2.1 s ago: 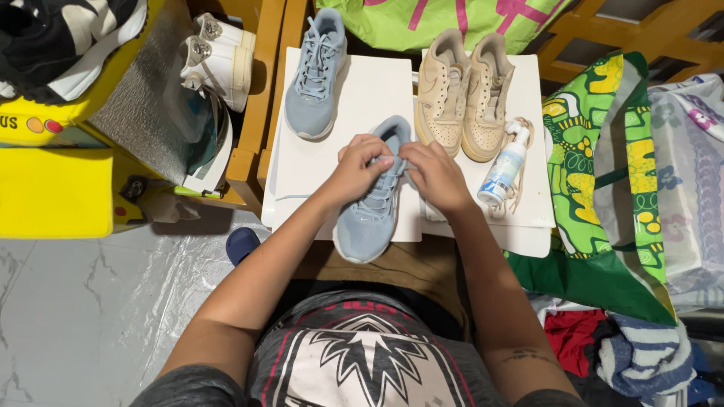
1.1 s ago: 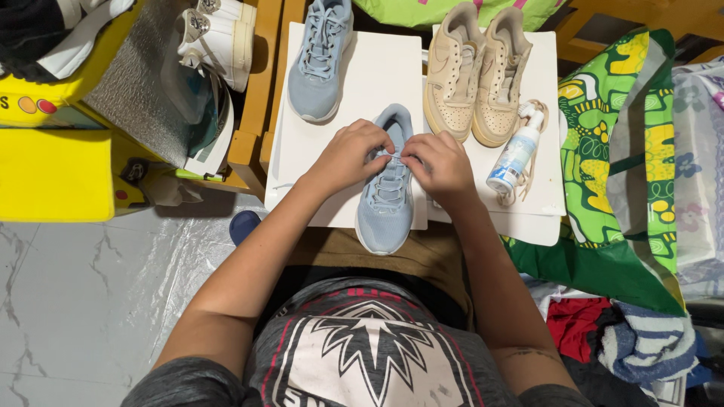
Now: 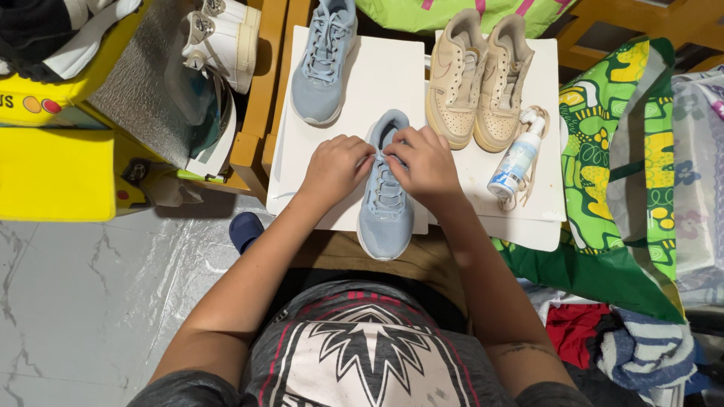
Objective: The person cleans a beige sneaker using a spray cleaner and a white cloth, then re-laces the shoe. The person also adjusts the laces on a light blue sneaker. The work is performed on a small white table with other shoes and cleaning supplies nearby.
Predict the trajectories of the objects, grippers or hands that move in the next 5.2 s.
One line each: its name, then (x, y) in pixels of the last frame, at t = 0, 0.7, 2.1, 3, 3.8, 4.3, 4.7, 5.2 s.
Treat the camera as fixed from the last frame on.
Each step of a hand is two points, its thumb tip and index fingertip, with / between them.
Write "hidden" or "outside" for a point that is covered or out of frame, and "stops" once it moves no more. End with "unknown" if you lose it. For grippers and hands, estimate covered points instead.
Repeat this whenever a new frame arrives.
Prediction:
light blue sneaker: (387, 191) (388, 190) (388, 191) (388, 182) (379, 173) (394, 169) stops
left hand: (373, 161)/(370, 154) (371, 149)/(372, 144) (366, 156)/(364, 168) (401, 192)/(383, 132) (353, 141)/(349, 142) (385, 128)/(383, 115) (408, 144)/(400, 142) (404, 144)/(399, 143)
right hand: (388, 162)/(388, 154) (390, 146)/(391, 154) (394, 157)/(392, 156) (390, 153)/(398, 149) (416, 159)/(419, 163) (420, 150)/(423, 149) (408, 127)/(405, 138) (409, 124)/(416, 133)

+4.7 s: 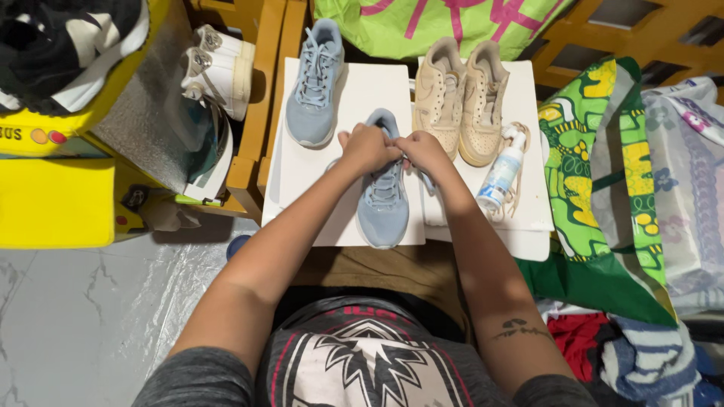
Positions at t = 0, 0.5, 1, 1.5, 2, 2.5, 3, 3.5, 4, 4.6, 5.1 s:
light blue sneaker: (382, 184) (387, 184) (383, 186) (381, 178) (375, 193) (378, 186) (382, 199) (383, 188) (384, 183) (384, 183) (387, 193)
left hand: (397, 156)/(389, 155) (392, 157)/(387, 156) (369, 147)/(359, 132) (391, 201)/(382, 200) (394, 175)/(385, 174) (374, 160)/(365, 152) (391, 181)/(379, 174) (384, 166)/(378, 161) (361, 166)/(358, 164) (365, 150)/(360, 151) (402, 158)/(389, 154)
right hand: (396, 141)/(394, 151) (397, 138)/(404, 147) (417, 171)/(413, 164) (397, 175)/(388, 193) (387, 200)/(384, 205) (422, 158)/(421, 149) (383, 195)/(392, 185) (417, 165)/(407, 155) (426, 161)/(422, 140) (421, 149)/(416, 165) (391, 168)/(386, 163)

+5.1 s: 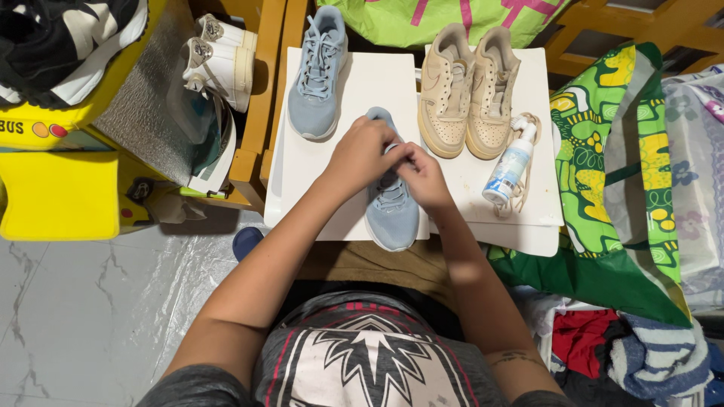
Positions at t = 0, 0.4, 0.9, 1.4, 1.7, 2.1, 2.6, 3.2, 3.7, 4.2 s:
light blue sneaker: (391, 188) (391, 184) (393, 182) (390, 176) (391, 177) (391, 177) (390, 176) (389, 180) (388, 183) (386, 96)
left hand: (407, 152)/(393, 147) (399, 146)/(400, 135) (394, 163)/(388, 154) (390, 150)/(385, 147) (396, 154)/(388, 148) (395, 152)/(389, 151) (393, 151)/(387, 149) (376, 156)/(374, 156) (364, 165)/(353, 140) (372, 145)/(361, 124)
right hand: (396, 162)/(391, 157) (403, 152)/(393, 159) (401, 144)/(402, 152) (399, 151)/(393, 145) (404, 154)/(400, 147) (401, 156)/(402, 152) (407, 158)/(406, 140) (421, 162)/(418, 160) (392, 168)/(391, 150) (400, 87)/(406, 81)

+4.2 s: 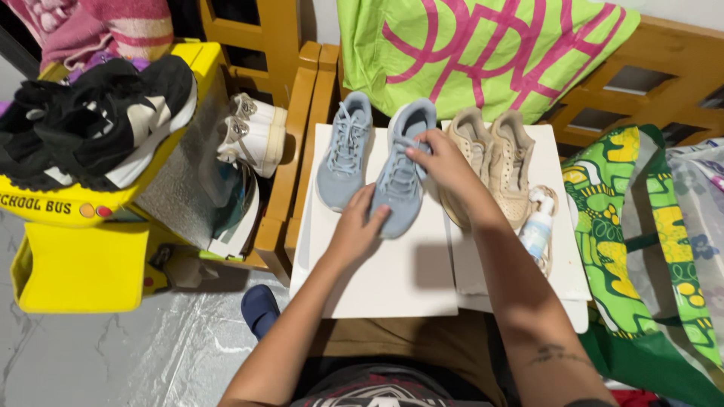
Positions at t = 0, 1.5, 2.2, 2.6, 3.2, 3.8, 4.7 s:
light blue sneaker: (402, 170) (385, 144) stops
beige sneaker: (466, 153) (453, 159) (450, 201) (434, 241) (438, 249) (447, 247) (384, 251)
white and blue cleaner bottle with brush head: (536, 228) (536, 228) (536, 228) (536, 228) (516, 223) (547, 217) (525, 278)
left hand: (385, 209)/(374, 187) (427, 225)/(425, 205) (436, 231)/(412, 195) (425, 259)/(407, 221) (421, 257)/(408, 222) (445, 244)/(445, 198) (358, 206)/(349, 215)
right hand: (410, 153)/(416, 147) (435, 167)/(469, 158) (462, 181)/(465, 194) (442, 227)/(440, 237) (505, 203)/(534, 199) (523, 202)/(557, 179) (483, 254)/(517, 201)

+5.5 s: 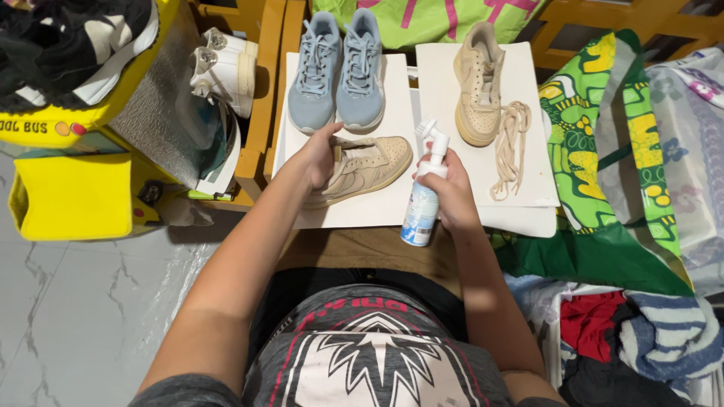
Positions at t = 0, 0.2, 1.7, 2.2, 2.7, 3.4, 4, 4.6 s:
beige sneaker: (356, 170) (357, 168) (359, 180) (353, 173) (352, 178) (358, 181) (367, 186) (363, 186)
white and blue cleaner bottle with brush head: (425, 190) (418, 192) (434, 162) (430, 168) (418, 167) (423, 174) (466, 162) (442, 177)
left hand: (339, 124)/(355, 146) (331, 128)/(355, 141) (381, 197)/(382, 197) (360, 176)/(363, 179) (361, 181)/(365, 182) (372, 189)/(371, 189) (396, 199)/(395, 197) (395, 200)/(394, 192)
right hand: (423, 177)/(425, 148) (444, 151)/(422, 160) (423, 137)/(437, 136) (416, 168)/(437, 123) (408, 175)/(410, 141) (415, 181)/(426, 143) (424, 166)/(420, 142) (416, 175)/(413, 149)

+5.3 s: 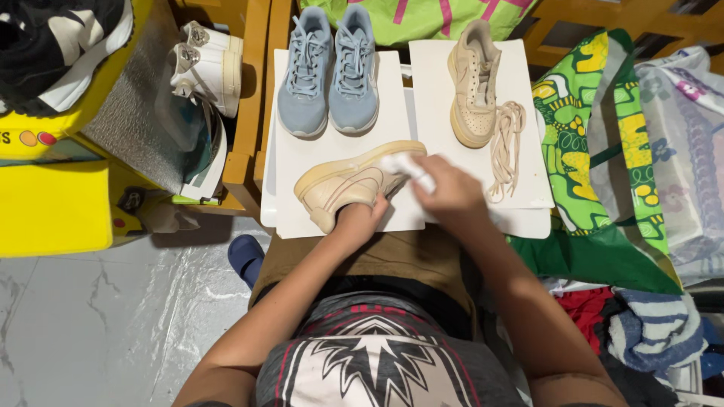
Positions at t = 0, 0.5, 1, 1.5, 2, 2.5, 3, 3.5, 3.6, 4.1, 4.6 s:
beige sneaker: (355, 183) (353, 179) (347, 171) (350, 172) (344, 182) (373, 198) (368, 195) (382, 192) (386, 188) (391, 187) (382, 187)
white and blue cleaner bottle with brush head: (434, 188) (445, 178) (441, 177) (416, 180) (423, 198) (437, 181) (438, 208) (456, 207) (459, 211) (456, 215) (468, 207)
left hand: (383, 193)/(379, 197) (377, 191)/(375, 193) (378, 186)/(376, 182) (350, 181)/(348, 165) (353, 178)/(355, 161) (372, 176)/(381, 161) (374, 174)/(377, 166) (405, 173)/(386, 166) (410, 169)/(392, 168) (405, 169)/(393, 160) (410, 132)/(398, 131)
right hand: (421, 179)/(421, 154) (420, 173)/(425, 151) (417, 173)/(416, 147) (394, 177)/(396, 148) (396, 195)/(396, 168) (423, 183)/(429, 155) (415, 202)/(417, 177) (437, 214)/(458, 158) (441, 215)/(459, 160) (444, 219)/(455, 165) (452, 219)/(464, 169)

